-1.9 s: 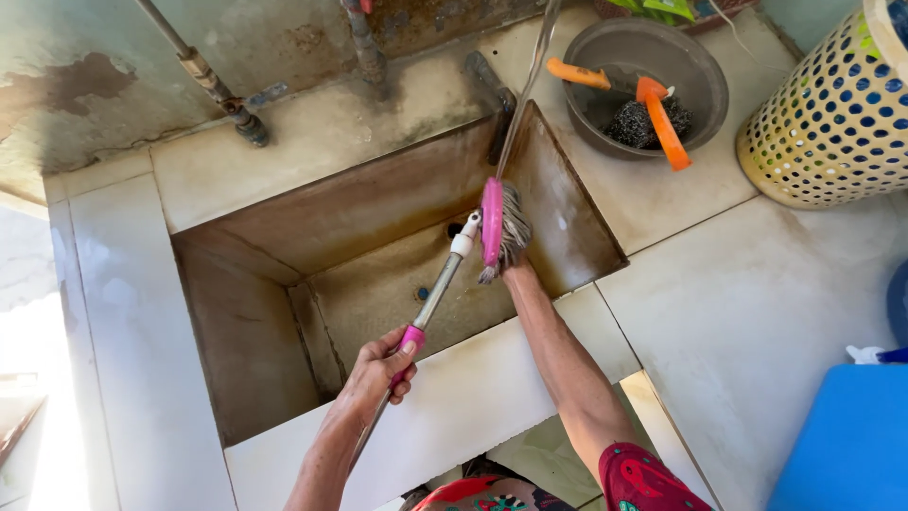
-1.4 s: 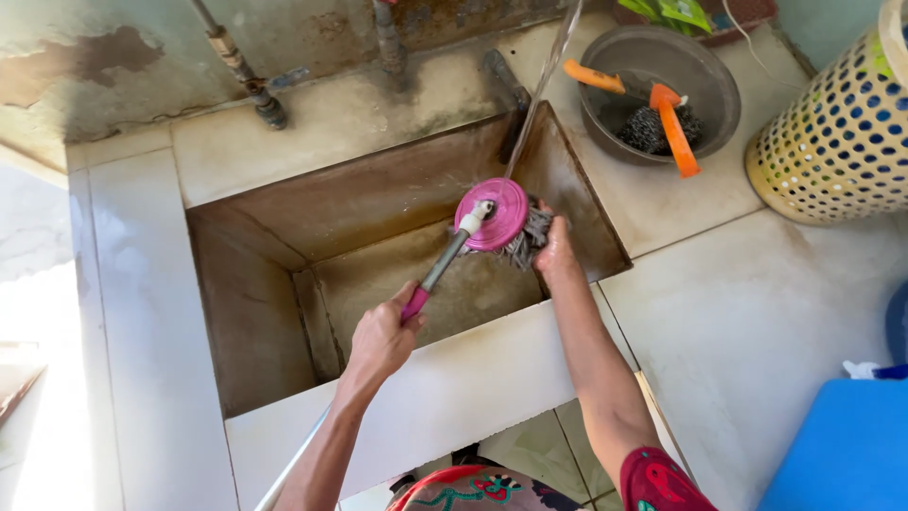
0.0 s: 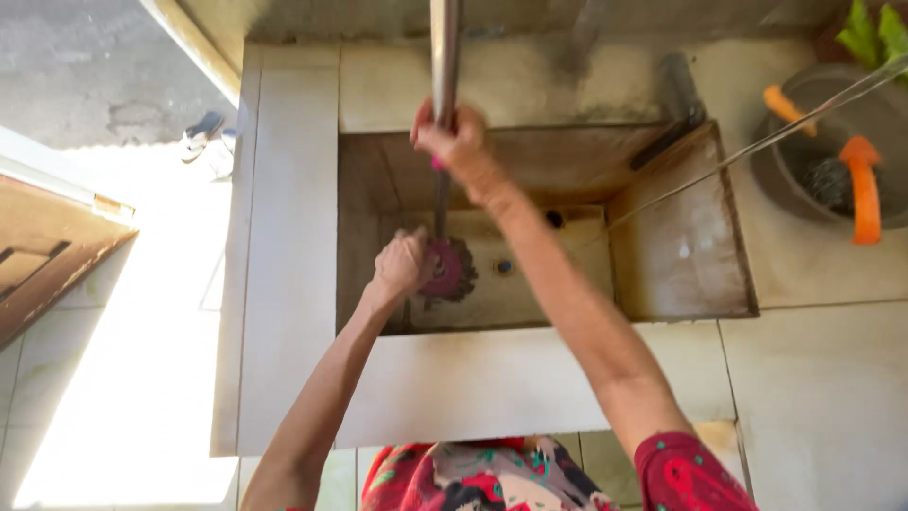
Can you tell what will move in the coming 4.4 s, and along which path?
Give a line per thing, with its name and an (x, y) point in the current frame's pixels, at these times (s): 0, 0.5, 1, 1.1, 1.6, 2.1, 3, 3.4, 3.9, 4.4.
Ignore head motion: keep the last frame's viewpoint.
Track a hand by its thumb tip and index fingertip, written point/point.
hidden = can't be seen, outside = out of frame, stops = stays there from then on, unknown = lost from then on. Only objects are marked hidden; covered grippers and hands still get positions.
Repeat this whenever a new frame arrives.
pink spin mop with metal handle: (443, 162) (405, 157) (527, 167) (568, 168) (586, 173) (497, 216) (728, 220) (813, 323) (790, 312) (706, 308)
left hand: (441, 264)/(434, 247) (428, 175)/(413, 159) (514, 185)/(508, 180) (550, 186)/(543, 184) (584, 192)/(566, 198) (500, 235)/(484, 252) (693, 234)/(689, 216) (760, 332)/(759, 320) (736, 304)/(743, 297) (662, 293)/(657, 284)
right hand: (420, 133)/(420, 129) outside/(421, 24) (584, 47)/(583, 92) (640, 42)/(635, 93) (628, 46)/(635, 95) (522, 77)/(521, 121) (877, 152)/(843, 187) outside outside outside/(863, 374)

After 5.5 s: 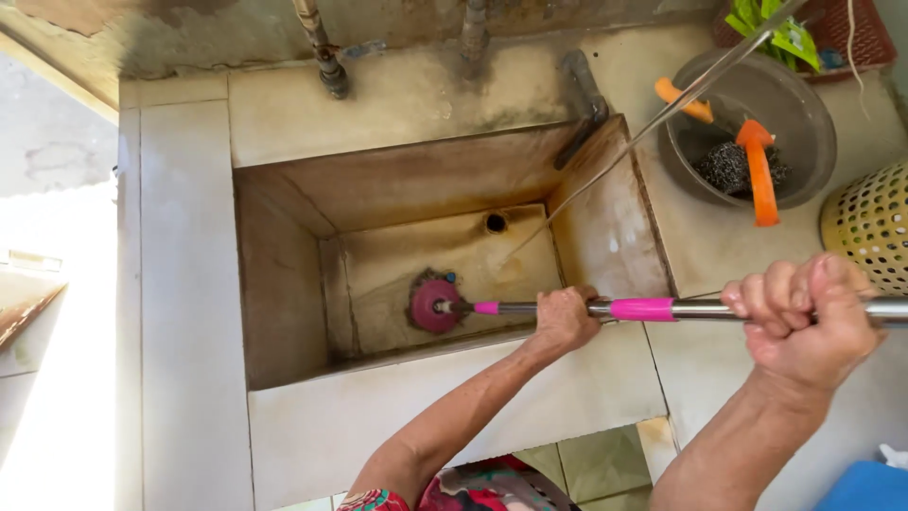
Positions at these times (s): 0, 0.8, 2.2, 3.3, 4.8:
pink spin mop with metal handle: (641, 309) (610, 302) (353, 239) (538, 252) (529, 245)
left hand: (597, 309)/(601, 300) (573, 291)/(576, 282) (398, 226)/(391, 212) (553, 254)/(542, 230) (526, 255)/(523, 241)
right hand: (833, 266)/(809, 315) (777, 322)/(744, 351) (267, 173)/(317, 201) (561, 178)/(574, 223) (555, 175)/(567, 216)

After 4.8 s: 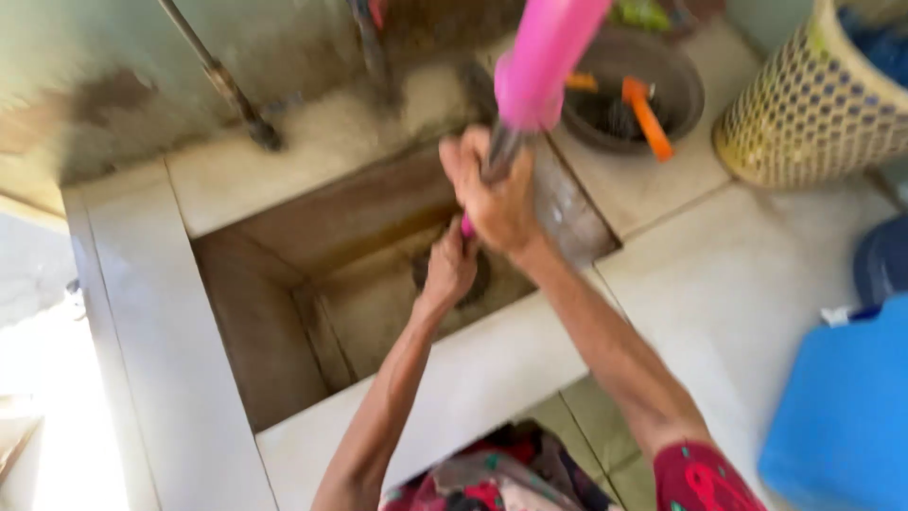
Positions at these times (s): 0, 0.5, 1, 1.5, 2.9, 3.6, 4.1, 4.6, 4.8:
pink spin mop with metal handle: (468, 223) (483, 155) (479, 143) (476, 223) (349, 248) (378, 307) (412, 303) (405, 305) (413, 308)
left hand: (476, 240)/(470, 228) (478, 233)/(475, 212) (478, 220)/(477, 202) (485, 224)/(481, 197) (304, 210)/(333, 245) (371, 305)/(349, 271) (431, 298)/(416, 290) (423, 302)/(406, 289) (427, 304)/(411, 292)
right hand: (455, 150)/(476, 179) (447, 145)/(457, 175) (431, 147)/(450, 171) (449, 108)/(475, 152) (464, 254)/(437, 268) (427, 274)/(428, 274) (511, 243)/(501, 250) (499, 179)/(486, 181) (497, 182)/(490, 188)

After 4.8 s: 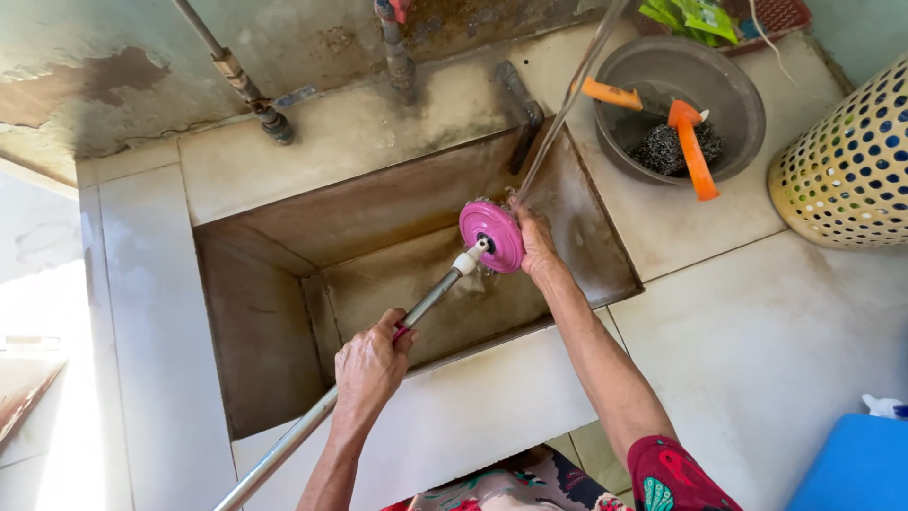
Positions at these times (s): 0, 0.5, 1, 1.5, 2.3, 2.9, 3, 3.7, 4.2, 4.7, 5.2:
pink spin mop with metal handle: (403, 326) (395, 325) (399, 362) (404, 358) (269, 361) (174, 319) (159, 305) (380, 239) (310, 247) (304, 299) (441, 274)
left hand: (414, 331)/(400, 315) (404, 322)/(395, 320) (397, 342)/(413, 358) (404, 335)/(416, 348) (321, 322)/(324, 312) (329, 356)/(324, 341) (302, 362)/(289, 336) (412, 235)/(404, 233) (370, 243)/(356, 248) (342, 308)/(327, 307) (474, 287)/(460, 294)
right hand: (514, 198)/(507, 202) (535, 194)/(514, 200) (522, 197)/(497, 196) (531, 197)/(516, 201) (383, 261)/(376, 248) (106, 350)/(123, 321) (68, 341)/(85, 308) (302, 158)/(339, 195) (85, 146)/(191, 188) (221, 195)/(248, 237) (357, 185)/(392, 222)

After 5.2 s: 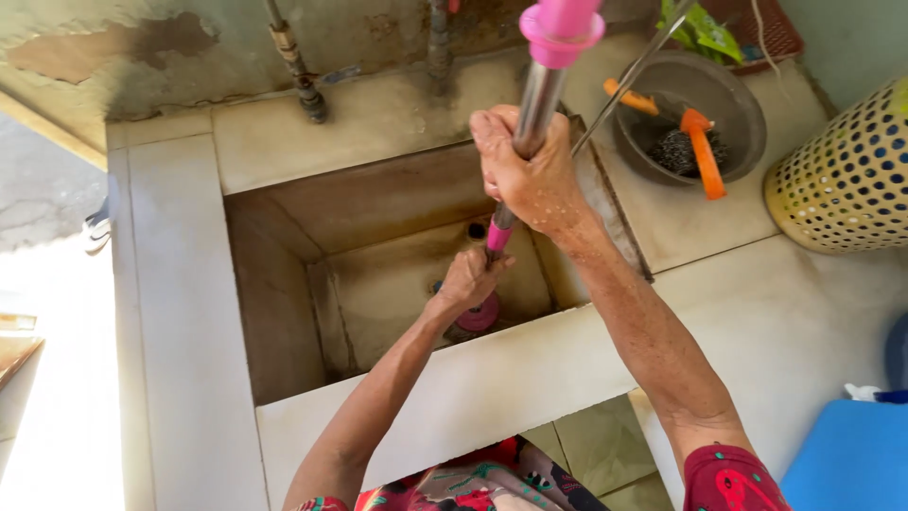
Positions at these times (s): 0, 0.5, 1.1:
pink spin mop with metal handle: (498, 236) (534, 161) (363, 244)
left hand: (510, 261)/(494, 269) (518, 217)/(513, 202) (383, 260)/(366, 261)
right hand: (472, 125)/(496, 162) (506, 131)/(538, 162) (345, 105)/(366, 155)

